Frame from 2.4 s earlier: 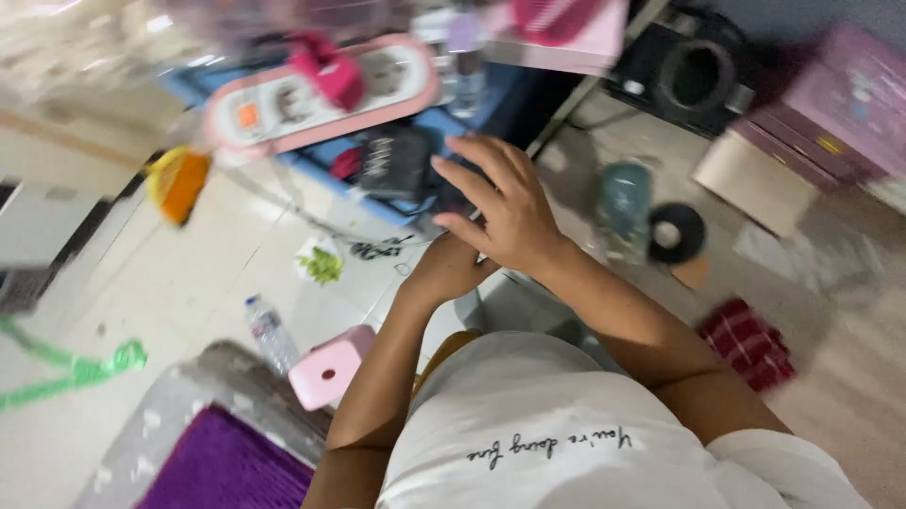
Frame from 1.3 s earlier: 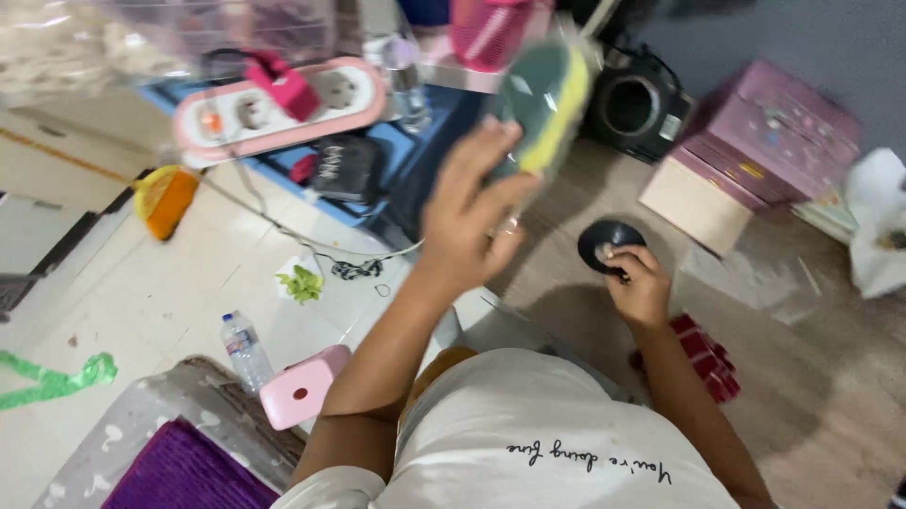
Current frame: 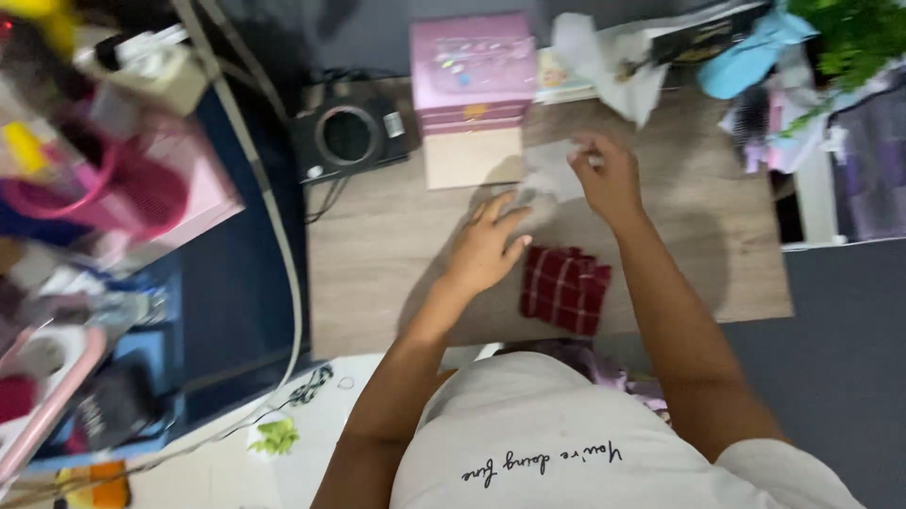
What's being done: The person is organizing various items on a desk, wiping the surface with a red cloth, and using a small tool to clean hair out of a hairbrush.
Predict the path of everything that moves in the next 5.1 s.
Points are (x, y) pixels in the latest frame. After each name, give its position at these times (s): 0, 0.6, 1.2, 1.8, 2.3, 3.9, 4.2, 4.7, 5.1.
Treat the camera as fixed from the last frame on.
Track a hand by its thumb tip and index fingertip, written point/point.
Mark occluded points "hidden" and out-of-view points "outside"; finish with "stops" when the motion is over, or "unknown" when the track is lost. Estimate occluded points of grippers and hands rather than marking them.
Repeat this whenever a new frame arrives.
black and gold tissue pack: (677, 45) (621, 119) (487, 225) (451, 205) (459, 236) hidden hidden hidden hidden
loose white tissue: hidden (590, 29) (633, 67) (508, 354) hidden hidden hidden hidden hidden
white phone case box: (630, 42) (630, 42) (630, 42) (630, 42) (630, 42) (630, 42) (630, 42) (630, 42) (619, 89)
left hand: (526, 237)/(530, 211) (575, 212)/(532, 169) (489, 221)/(450, 219) (450, 205)/(421, 198) (451, 228)/(432, 225) outside (265, 275)/(252, 245) (497, 208)/(496, 186) (513, 200)/(513, 185)
right hand: (574, 153)/(572, 138) (642, 95)/(647, 88) (617, 105)/(634, 83) (507, 223)/(496, 211) (563, 110)/(565, 67) unknown

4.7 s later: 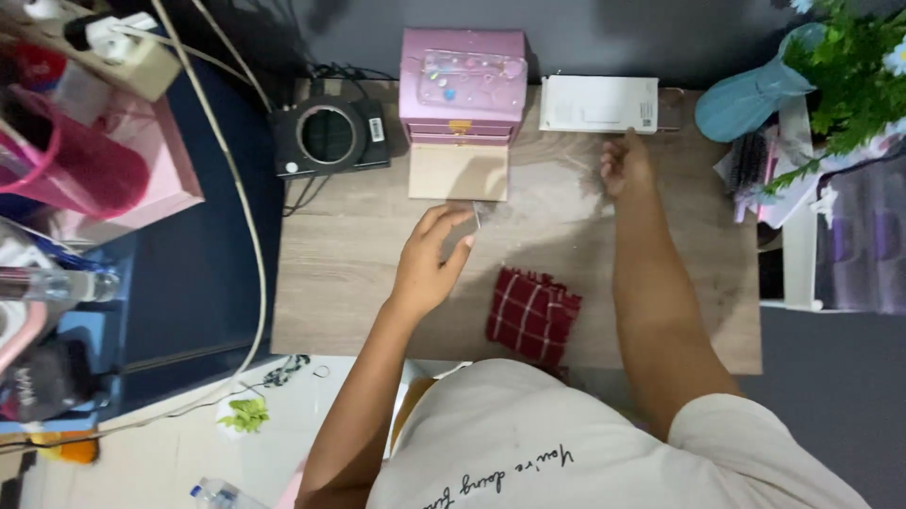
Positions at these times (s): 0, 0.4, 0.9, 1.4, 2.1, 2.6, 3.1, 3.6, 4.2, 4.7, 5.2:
white phone case box: (599, 105) (619, 122) (525, 200) (462, 255) (449, 243) (407, 248) (415, 266) (415, 261) (420, 255) (423, 276) (240, 312)
clear phone case with white ring: (670, 110) (670, 110) (670, 110) (632, 105) (545, 191) (422, 223) (403, 207) (400, 231) (358, 280) hidden hidden
left hand: (468, 234)/(471, 211) (488, 226)/(493, 210) (510, 233)/(505, 206) (440, 256)/(448, 226) (476, 283)/(419, 217) (440, 295)/(388, 232) (430, 308)/(389, 251) (431, 299)/(386, 219) (442, 293)/(385, 210) (432, 289)/(407, 239) (283, 362)/(209, 313)
right hand: (628, 132)/(611, 141) (623, 147)/(623, 144) (620, 150)/(618, 112) (623, 142)/(628, 86) (570, 235)/(538, 129) (444, 268)/(409, 161) (421, 234)/(395, 180) (419, 269)/(403, 160) (350, 236)/(334, 152) (333, 264)/(332, 216) (260, 309)/(220, 243)

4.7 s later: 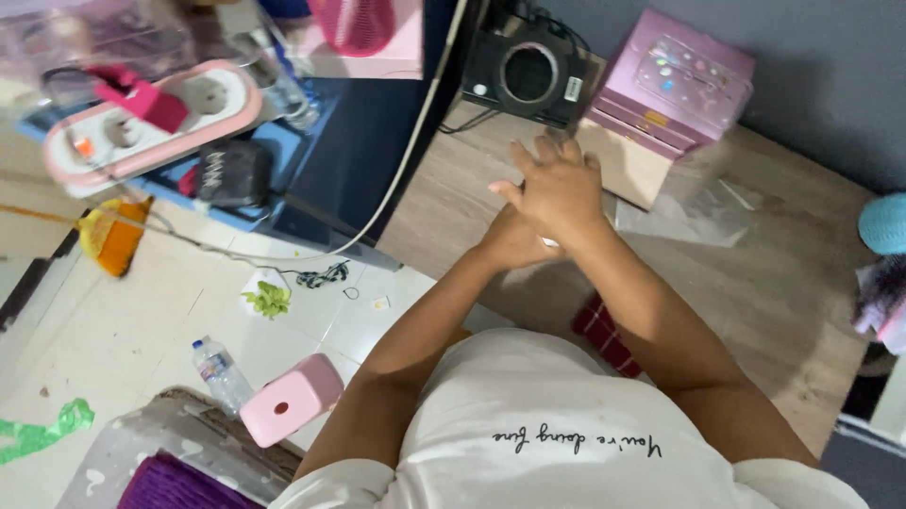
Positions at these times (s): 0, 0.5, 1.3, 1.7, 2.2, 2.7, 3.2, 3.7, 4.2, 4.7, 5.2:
white phone case box: (549, 238) (404, 190) (232, 182) (214, 161) stops
red checkered cloth: (603, 334) (603, 334) (603, 334) (603, 334) (727, 339) (527, 307) (817, 380) (781, 342) (733, 269) (730, 269) (783, 299)
left hand: (568, 251)/(564, 196) (440, 247)/(438, 168) (321, 197)/(260, 138) (519, 239)/(524, 208) (620, 277)/(627, 257) (637, 213)/(650, 187) (596, 287)/(604, 268) (600, 298)/(615, 270) (587, 318)/(602, 283) (583, 326)/(599, 292) (620, 303)/(617, 255)
right hand: (497, 186)/(511, 144) (453, 190)/(447, 116) (463, 188)/(461, 172) (539, 218)/(538, 204) (713, 341)/(729, 328) (526, 331)/(516, 309) (776, 358)/(824, 365) (734, 331)/(779, 327) (648, 264)/(645, 247) (616, 282)/(607, 265) (704, 287)/(720, 264)

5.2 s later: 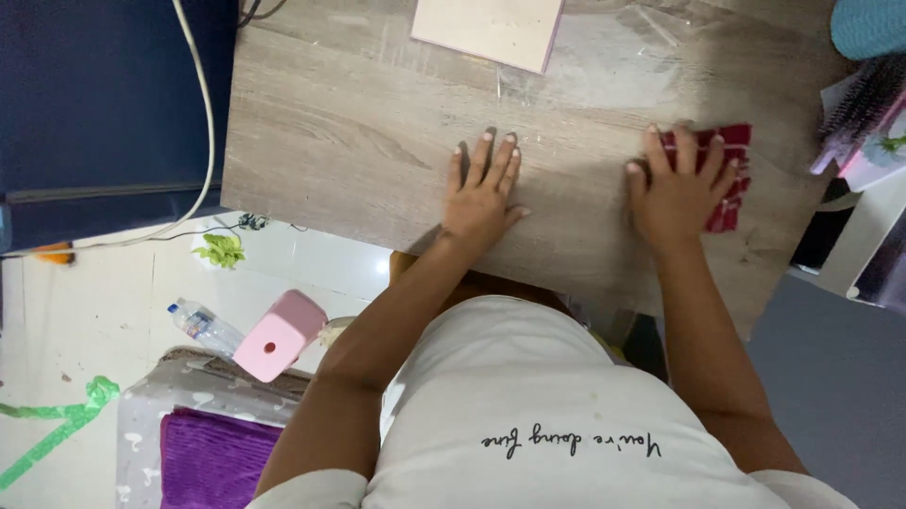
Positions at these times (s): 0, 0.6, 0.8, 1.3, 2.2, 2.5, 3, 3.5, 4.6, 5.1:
red checkered cloth: (705, 175) (699, 191) (699, 191) (699, 191) (699, 191) (699, 191) (699, 191) (699, 191) (638, 95) (616, 171)
clear plastic wrapper: (612, 65) (612, 65) (612, 65) (570, 89) (372, 143) (398, 160) (389, 167) (358, 158) hidden hidden
pink jewelry box: (487, 25) (487, 25) (487, 25) (487, 25) (487, 25) (487, 25) outside (480, 77) (511, 59) (369, 143)
left hand: (527, 210)/(517, 153) (522, 212)/(515, 158) (524, 210)/(514, 158) (496, 243)/(498, 226) (392, 166)/(347, 120) (406, 207)/(400, 161) (402, 213)/(391, 167) (374, 213)/(360, 166) (422, 142)/(398, 126) (324, 119)/(274, 83)
right hand: (628, 168)/(645, 135) (562, 195)/(550, 165) (558, 187)/(547, 157) (541, 123)/(571, 70) (508, 148)/(523, 104) (518, 106)/(547, 48) (540, 45)/(535, 34) (519, 164)/(524, 165) (625, 99)/(672, 0) (587, 161)/(626, 93)

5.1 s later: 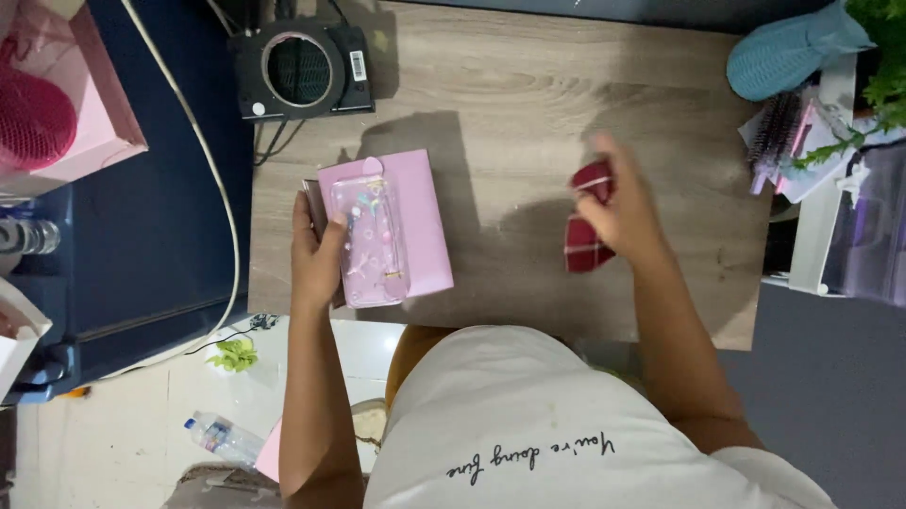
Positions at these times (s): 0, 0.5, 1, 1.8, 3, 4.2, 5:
red checkered cloth: (590, 215) (532, 66) (432, 119) (692, 214) (330, 121) (289, 147) (540, 183)
pink jewelry box: (385, 229) (383, 236) (366, 255) (261, 264) (288, 290) (282, 303) (296, 244)
left hand: (345, 217)/(300, 195) (427, 261)/(327, 201) (382, 284)/(322, 211) (282, 277)/(200, 226) (284, 323)/(246, 240) (272, 343)/(209, 285) (280, 262)/(216, 225)
right hand: (565, 212)/(583, 155) (497, 96)/(527, 38) (419, 159)/(411, 113) (648, 213)/(675, 190) (313, 129)/(296, 131) (309, 195)/(283, 170) (543, 205)/(555, 166)

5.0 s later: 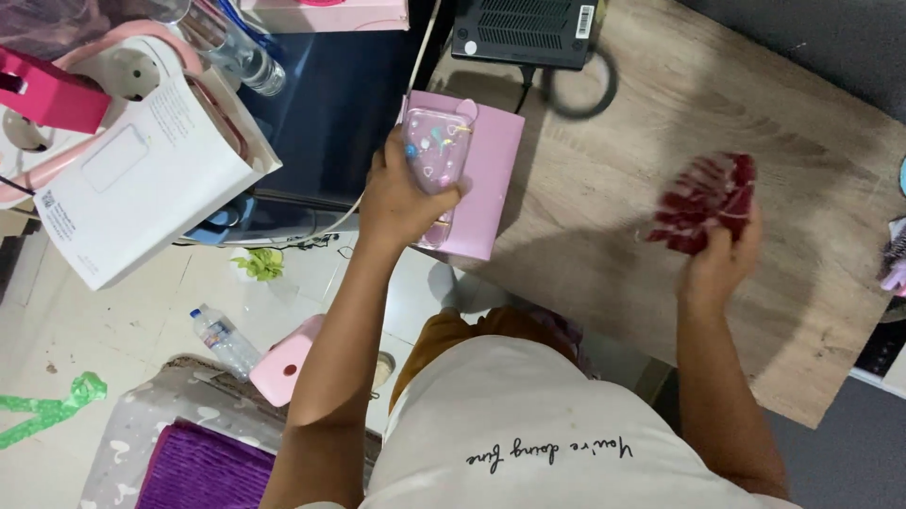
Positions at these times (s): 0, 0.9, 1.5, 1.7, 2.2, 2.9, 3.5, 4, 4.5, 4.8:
red checkered cloth: (704, 202) (497, 259) (678, 246) stops
pink jewelry box: (457, 175) (408, 196) (586, 223) stops
black tape roll: (580, 82) (580, 82) (580, 82) (660, 32) outside stops
black router box: (524, 28) (524, 28) (524, 28) (521, 19) outside outside outside outside outside outside
black power cord with plug: (525, 82) (525, 82) (525, 82) (513, 82) (493, 82) (476, 82) (481, 96) (485, 101) (486, 87) (493, 36)
left hand: (461, 187)/(398, 128) (384, 230)/(324, 165) (588, 194)/(574, 125) (510, 116)/(488, 48) (540, 14)/outside (471, 47)/(454, 40) (474, 44)/(447, 46) (456, 62)/(439, 56) (465, 119)/(468, 94) (463, 90)/(478, 53)
right hand: (702, 224)/(734, 191) (522, 284)/(492, 280) (668, 152)/(663, 129) (604, 84)/(613, 38) (554, 39)/outside outside outside (617, 3)/outside outside outside

